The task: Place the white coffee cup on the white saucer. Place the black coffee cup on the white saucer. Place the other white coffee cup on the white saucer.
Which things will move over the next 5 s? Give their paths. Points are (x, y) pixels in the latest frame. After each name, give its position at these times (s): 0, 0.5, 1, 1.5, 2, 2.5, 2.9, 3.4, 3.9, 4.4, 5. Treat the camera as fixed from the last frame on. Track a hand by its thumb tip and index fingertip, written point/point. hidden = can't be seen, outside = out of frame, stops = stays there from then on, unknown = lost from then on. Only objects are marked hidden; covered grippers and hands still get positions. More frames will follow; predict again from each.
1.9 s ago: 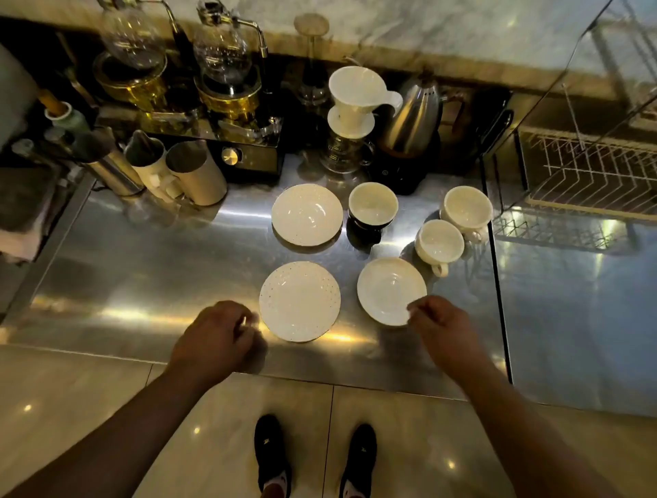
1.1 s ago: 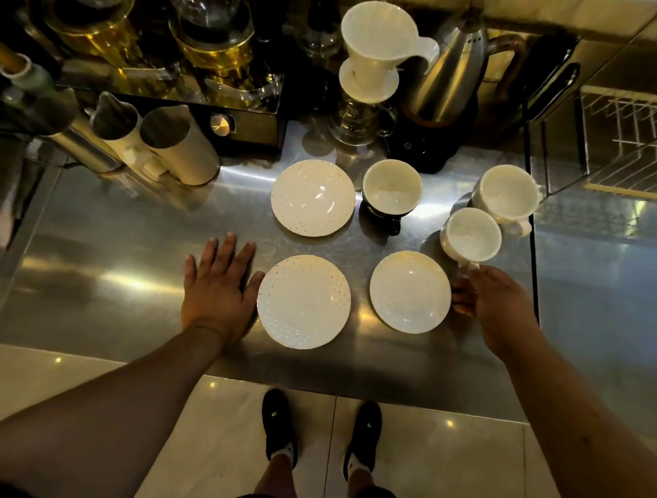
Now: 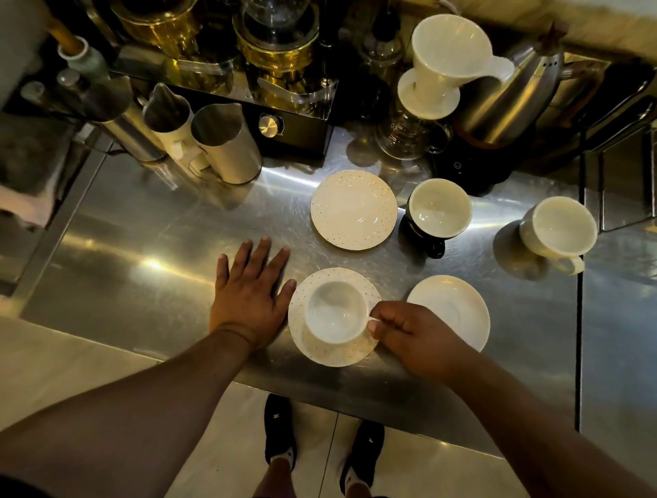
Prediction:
black coffee cup with white interior: (438, 212) (438, 212) (438, 212) (439, 211) (404, 187) (355, 198) stops
right hand: (368, 319)/(360, 328) (370, 321)/(365, 332) (430, 266)/(434, 259) (433, 246)/(426, 249) (433, 212)/(424, 224) (389, 212)/(388, 222) (389, 210)/(388, 220) (392, 208)/(387, 218) (442, 240)/(436, 234) (563, 279)/(583, 277) (564, 266)/(552, 272)

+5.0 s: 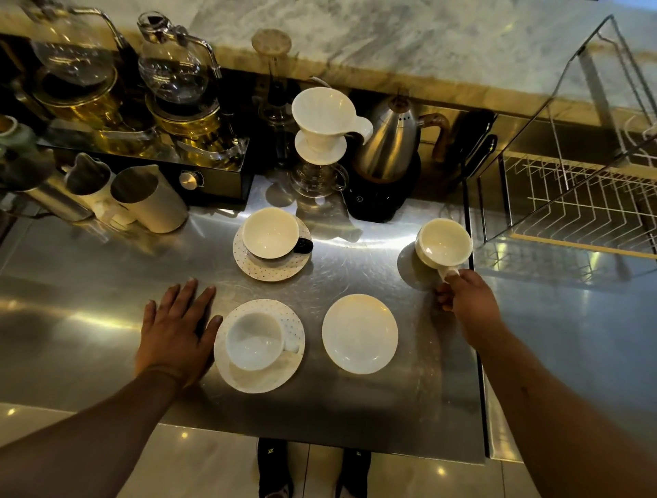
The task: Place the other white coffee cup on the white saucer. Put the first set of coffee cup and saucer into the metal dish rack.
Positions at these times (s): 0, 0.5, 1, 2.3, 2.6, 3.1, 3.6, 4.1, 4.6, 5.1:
small white coffee cup: (256, 341) (256, 341) (256, 341) (256, 341) (256, 341) (256, 341) (256, 341) (247, 339) (272, 291) (421, 253)
large white coffee cup: (445, 244) (384, 303) (366, 325) stops
white speckled saucer: (260, 346) (260, 346) (260, 346) (260, 346) (260, 346) (260, 346) (260, 346) (246, 349) (263, 314) (400, 287)
left hand: (216, 314)/(204, 286) (216, 313)/(203, 285) (216, 314)/(204, 286) (216, 314)/(204, 285) (216, 314)/(205, 285) (207, 318)/(201, 301) (225, 332)/(225, 328) (202, 337)/(202, 339) (207, 294)/(208, 290) (323, 267)/(325, 259)
right hand: (449, 273)/(441, 279) (415, 324)/(409, 333) (397, 338)/(395, 348) (393, 335)/(392, 344) (394, 334)/(390, 334) (345, 399)/(343, 397) (293, 370)/(291, 367) (290, 373)/(286, 370) (324, 344)/(317, 338) (479, 328)/(461, 322)

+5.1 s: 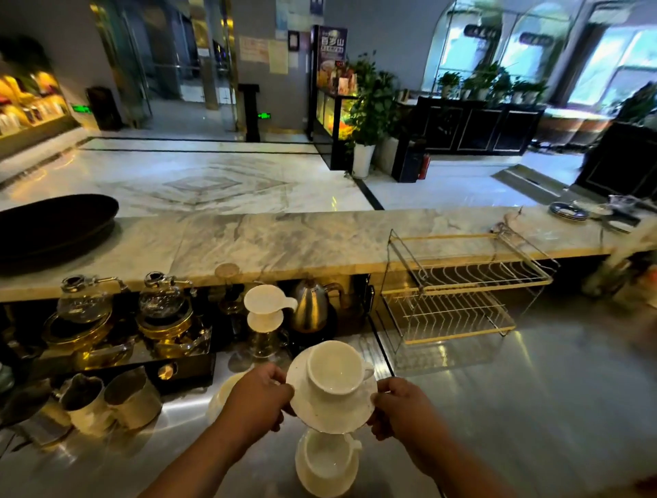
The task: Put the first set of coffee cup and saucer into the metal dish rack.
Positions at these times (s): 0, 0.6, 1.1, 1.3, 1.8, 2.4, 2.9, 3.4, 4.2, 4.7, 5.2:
small white coffee cup: (337, 368) (456, 324) (489, 306) (496, 300) (495, 276) (482, 254) (466, 251) (459, 256) (471, 249) (463, 248) (432, 243)
white speckled saucer: (332, 390) (455, 345) (487, 326) (492, 318) (493, 293) (483, 269) (467, 264) (460, 268) (469, 261) (462, 260) (432, 254)
left hand: (287, 392)/(287, 387) (422, 346)/(421, 346) (462, 322)/(461, 321) (466, 312)/(464, 310) (470, 288)/(470, 286) (471, 265)/(470, 264) (457, 258)/(458, 257) (450, 260)/(450, 259) (498, 276)/(483, 262) (494, 277)/(477, 262) (467, 271)/(444, 257)
right hand: (378, 400)/(369, 400) (511, 352)/(500, 353) (540, 328)/(528, 328) (540, 321)/(530, 319) (539, 293)/(530, 293) (524, 262)/(520, 262) (504, 255)/(501, 256) (498, 258)/(494, 259) (516, 275)/(500, 257) (508, 280)/(493, 258) (476, 273)/(462, 250)

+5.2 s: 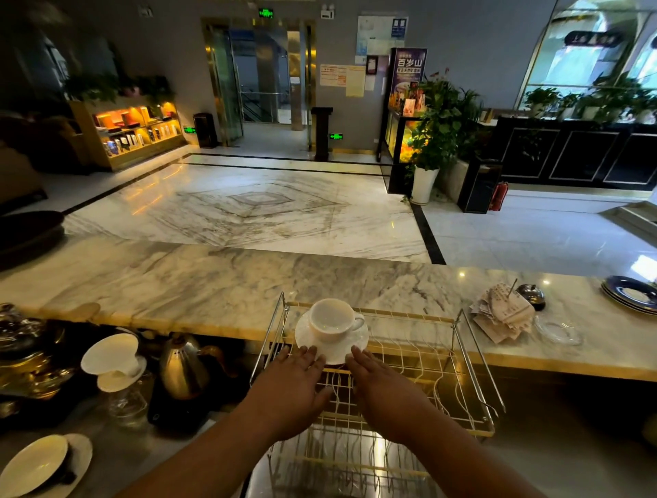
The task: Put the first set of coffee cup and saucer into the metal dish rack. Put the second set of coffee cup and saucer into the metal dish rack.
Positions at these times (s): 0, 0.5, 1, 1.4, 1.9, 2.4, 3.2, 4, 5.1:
small white coffee cup: (332, 320) (318, 309) stops
black coffee cup with white interior: (36, 467) (36, 467) (36, 467) (36, 467) (36, 467) (36, 467) (36, 467) (38, 466) (55, 433)
white speckled saucer: (332, 336) (318, 324) stops
white speckled saucer: (53, 471) (53, 471) (53, 471) (53, 471) (53, 471) (53, 471) (53, 471) (50, 482) (66, 454)
left hand: (331, 384)/(323, 349) (318, 367)/(308, 334) (319, 370)/(311, 336) (306, 405)/(303, 363) outside/(162, 484) outside outside outside (2, 465)/(3, 458)
right hand: (353, 388)/(346, 346) (336, 373)/(331, 333) (331, 373)/(330, 334) (319, 413)/(320, 366) outside/(196, 476) outside outside (60, 494)/(71, 484) (87, 462)/(96, 447)

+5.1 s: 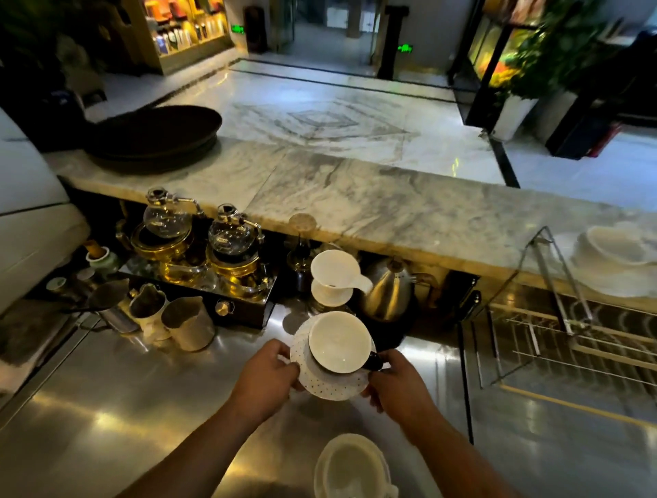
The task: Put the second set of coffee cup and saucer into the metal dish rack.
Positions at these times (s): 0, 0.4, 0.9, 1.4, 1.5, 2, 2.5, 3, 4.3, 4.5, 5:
black coffee cup with white interior: (341, 343) (445, 350) (603, 395) outside outside outside outside outside outside outside outside
white speckled saucer: (334, 360) (432, 370) (585, 418) outside outside outside outside outside outside outside outside
left hand: (299, 364)/(297, 358) (404, 385)/(400, 373) (575, 457)/(559, 440) outside outside outside outside outside outside outside outside
right hand: (375, 374)/(376, 360) (498, 397)/(492, 375) outside outside outside outside outside outside outside outside outside

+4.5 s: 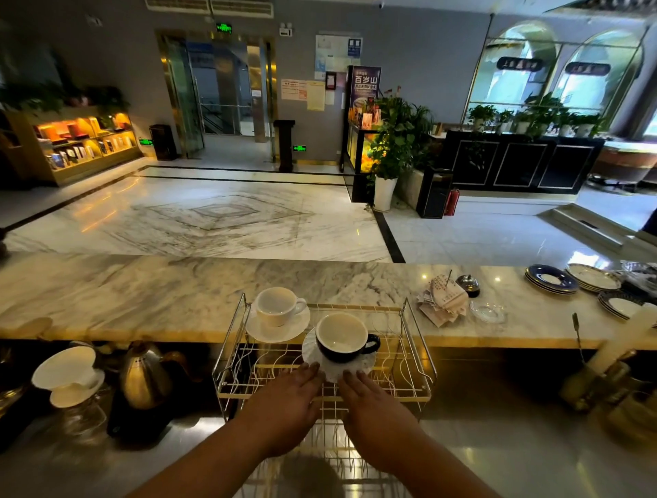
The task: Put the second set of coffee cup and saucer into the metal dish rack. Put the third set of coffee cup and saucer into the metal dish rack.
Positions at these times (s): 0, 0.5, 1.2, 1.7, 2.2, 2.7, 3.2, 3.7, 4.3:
black coffee cup with white interior: (342, 338) (347, 334) (366, 320) (367, 317) (370, 313) (373, 310) (373, 310) (373, 310) hidden
white speckled saucer: (339, 353) (344, 349) (363, 334) (365, 330) (368, 325) (369, 318) stops
left hand: (321, 398)/(325, 365) (330, 396)/(334, 359) (355, 372)/(356, 341) (361, 368)/(361, 338) (365, 364)/(367, 333) (356, 379)/(362, 342) (268, 428)/(272, 409) outside outside
right hand: (341, 407)/(339, 367) (347, 402)/(347, 364) (369, 379)/(368, 344) (365, 382)/(362, 350) (371, 373)/(368, 343) (364, 375)/(362, 340) (278, 427)/(276, 403) outside outside

